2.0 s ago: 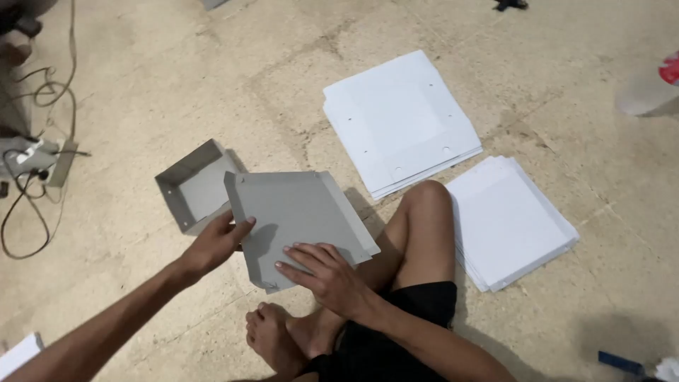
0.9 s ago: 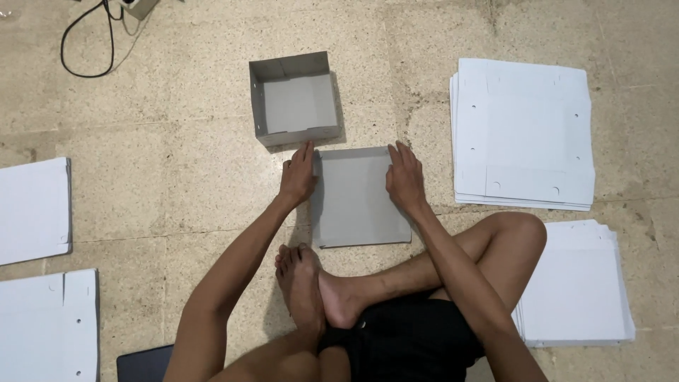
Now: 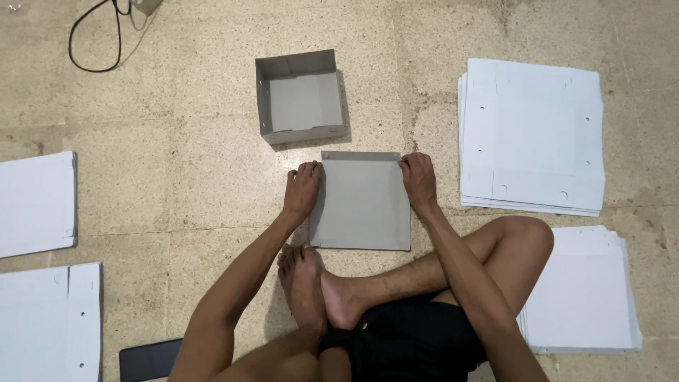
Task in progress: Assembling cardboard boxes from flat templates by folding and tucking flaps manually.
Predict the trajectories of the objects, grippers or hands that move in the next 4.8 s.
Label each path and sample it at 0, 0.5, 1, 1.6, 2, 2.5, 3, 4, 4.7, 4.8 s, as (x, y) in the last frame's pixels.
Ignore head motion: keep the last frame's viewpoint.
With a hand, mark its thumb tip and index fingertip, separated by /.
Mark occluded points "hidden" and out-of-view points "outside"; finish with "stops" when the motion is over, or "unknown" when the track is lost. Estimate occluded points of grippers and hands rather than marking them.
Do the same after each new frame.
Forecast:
left hand: (317, 182)/(320, 167) (317, 170)/(319, 165) (317, 160)/(317, 166) (314, 161)/(322, 148) (317, 167)/(332, 153) (334, 189)/(329, 166) (348, 194)/(340, 169) (341, 187)/(337, 165) (339, 189)/(334, 167) (339, 192)/(330, 170)
right hand: (399, 162)/(402, 160) (396, 171)/(400, 163) (403, 165)/(402, 162) (403, 165)/(402, 151) (400, 164)/(395, 149) (394, 181)/(392, 161) (376, 183)/(384, 162) (357, 188)/(378, 165) stops

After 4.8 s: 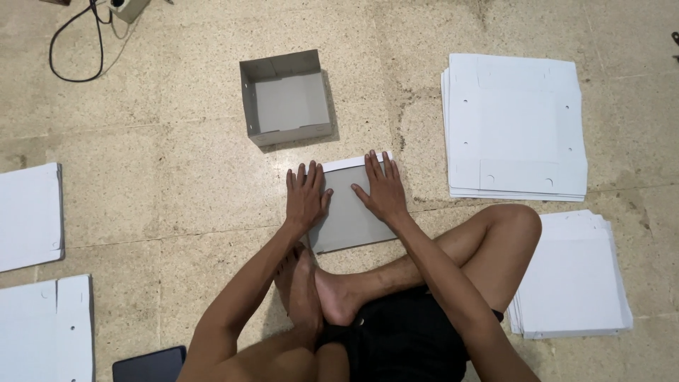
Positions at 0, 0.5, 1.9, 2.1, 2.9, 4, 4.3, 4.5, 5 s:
grey cardboard lid template: (349, 204) (359, 194) (359, 211) (359, 210) (359, 210) (357, 216) (355, 218) stops
left hand: (330, 189)/(320, 167) (328, 207)/(312, 207) (327, 189)/(319, 172) (327, 188)/(319, 172) (313, 176)/(316, 173) (331, 191)/(340, 177) (338, 193)/(346, 179) (333, 193)/(339, 180) (318, 197)/(317, 181)
right hand: (351, 183)/(366, 157) (340, 177)/(348, 157) (385, 176)/(389, 164) (382, 176)/(384, 163) (379, 164)/(382, 164) (368, 189)/(365, 173) (349, 192)/(350, 177) (358, 191)/(365, 177) (364, 190)/(380, 177)

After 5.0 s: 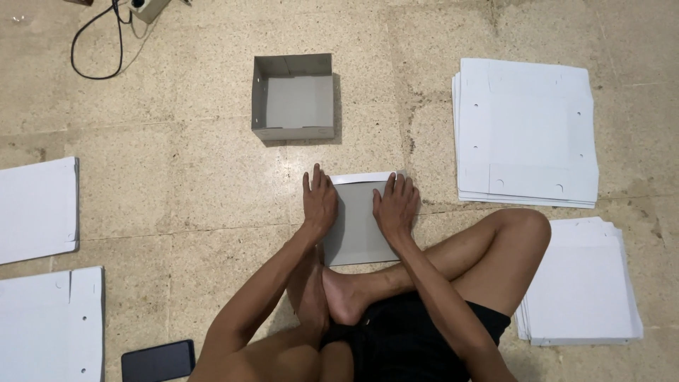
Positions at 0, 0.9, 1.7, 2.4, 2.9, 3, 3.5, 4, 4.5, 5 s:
grey cardboard lid template: (362, 219) (370, 200) (367, 204) (366, 205) (366, 208) (366, 211) stops
left hand: (328, 195)/(327, 179) (323, 217)/(320, 215) (329, 166)/(326, 166) (322, 173)/(320, 164) (323, 176)/(331, 164) (324, 179)/(331, 170) (335, 200)/(334, 181) (350, 205)/(349, 182) (339, 203)/(328, 183) (345, 202)/(339, 182)
right hand: (374, 190)/(391, 177) (343, 182)/(350, 171) (356, 185)/(358, 171) (396, 177)/(403, 172) (400, 172)/(396, 160) (399, 173)/(394, 165) (373, 194)/(381, 172) (351, 198)/(355, 176) (374, 193)/(385, 173) (358, 195)/(370, 175)

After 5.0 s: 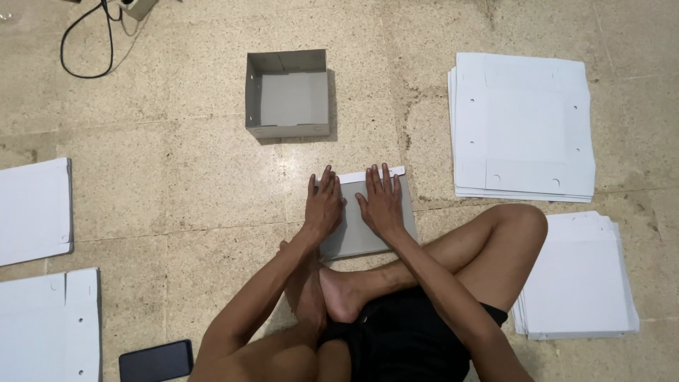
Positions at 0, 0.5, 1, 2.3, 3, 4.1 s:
left hand: (343, 199)/(337, 179) (350, 203)/(348, 179) (331, 197)/(333, 178) (322, 194)/(321, 184) (337, 200)/(328, 179) (342, 176)/(339, 164)
right hand: (356, 192)/(368, 172) (355, 194)/(362, 173) (369, 193)/(379, 170) (347, 180)/(352, 164) (340, 197)/(337, 178) (396, 172)/(403, 164)

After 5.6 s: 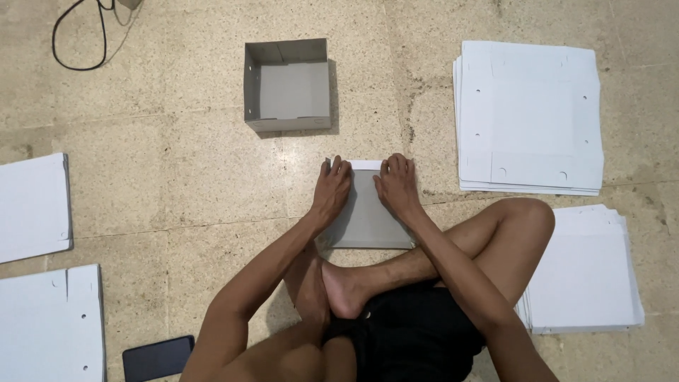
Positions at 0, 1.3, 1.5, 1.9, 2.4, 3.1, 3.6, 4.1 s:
left hand: (343, 180)/(346, 171) (341, 180)/(325, 152) (343, 169)/(335, 161) (339, 163)/(337, 166) (336, 162)/(335, 164) (324, 170)/(322, 164) (320, 172)/(320, 169) (319, 173)/(318, 168)
right hand: (375, 175)/(384, 164) (402, 173)/(418, 158) (397, 171)/(411, 156) (406, 166)/(407, 158) (404, 167)/(410, 160) (403, 166)/(405, 169) (401, 166)/(401, 170) (398, 167)/(399, 172)

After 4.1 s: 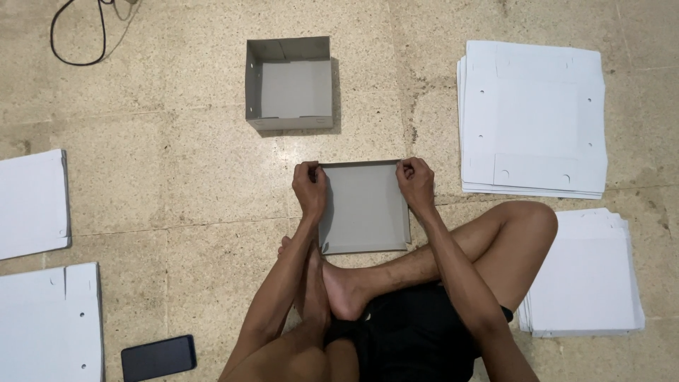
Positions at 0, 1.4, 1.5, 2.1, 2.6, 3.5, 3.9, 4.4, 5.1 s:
left hand: (319, 170)/(318, 165) (348, 169)/(347, 157) (362, 171)/(362, 162) (385, 172)/(392, 158) (386, 170)/(394, 156) (398, 169)/(397, 163) stops

